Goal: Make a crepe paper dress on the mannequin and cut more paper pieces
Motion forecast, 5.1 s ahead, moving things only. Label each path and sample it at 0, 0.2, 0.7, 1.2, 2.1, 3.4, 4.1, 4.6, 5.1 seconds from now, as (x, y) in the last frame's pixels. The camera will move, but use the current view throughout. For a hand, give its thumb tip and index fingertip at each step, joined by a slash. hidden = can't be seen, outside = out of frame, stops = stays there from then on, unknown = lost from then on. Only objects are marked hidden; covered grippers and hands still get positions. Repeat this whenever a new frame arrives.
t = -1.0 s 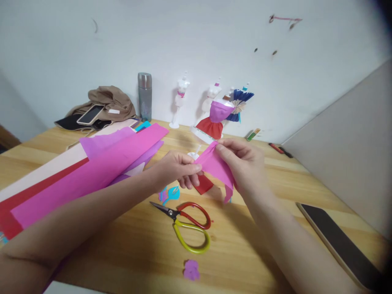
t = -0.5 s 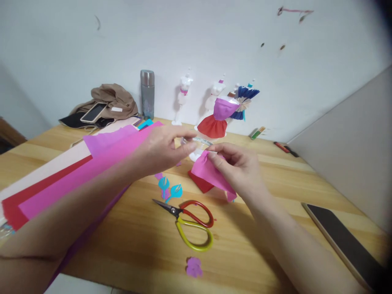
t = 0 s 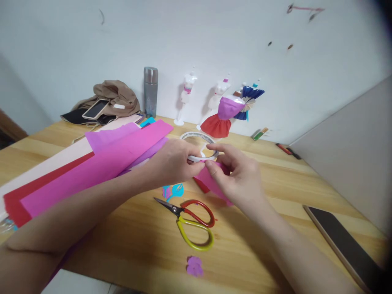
small pink crepe paper piece: (212, 180) (211, 180) (212, 172) (214, 173) (214, 173) (212, 168) (215, 170) stops
left hand: (199, 161)/(194, 169) (197, 160)/(192, 168) (199, 156)/(185, 165) (200, 158)/(189, 165) (198, 158)/(186, 165) (200, 157)/(191, 163) stops
right hand: (208, 160)/(205, 150) (208, 160)/(205, 148) (211, 156)/(216, 148) (210, 161)/(217, 167) (208, 157)/(216, 167) (211, 158)/(214, 166) (210, 159)/(214, 164) (207, 157)/(219, 162) (206, 158)/(219, 164)

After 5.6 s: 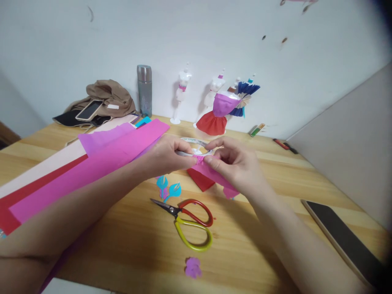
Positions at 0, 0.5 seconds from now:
small pink crepe paper piece: (212, 171) (218, 161)
white tape roll: (194, 148) (196, 134)
left hand: (196, 162)/(188, 168) (195, 137)/(184, 146)
right hand: (201, 159)/(209, 156) (210, 143)/(214, 149)

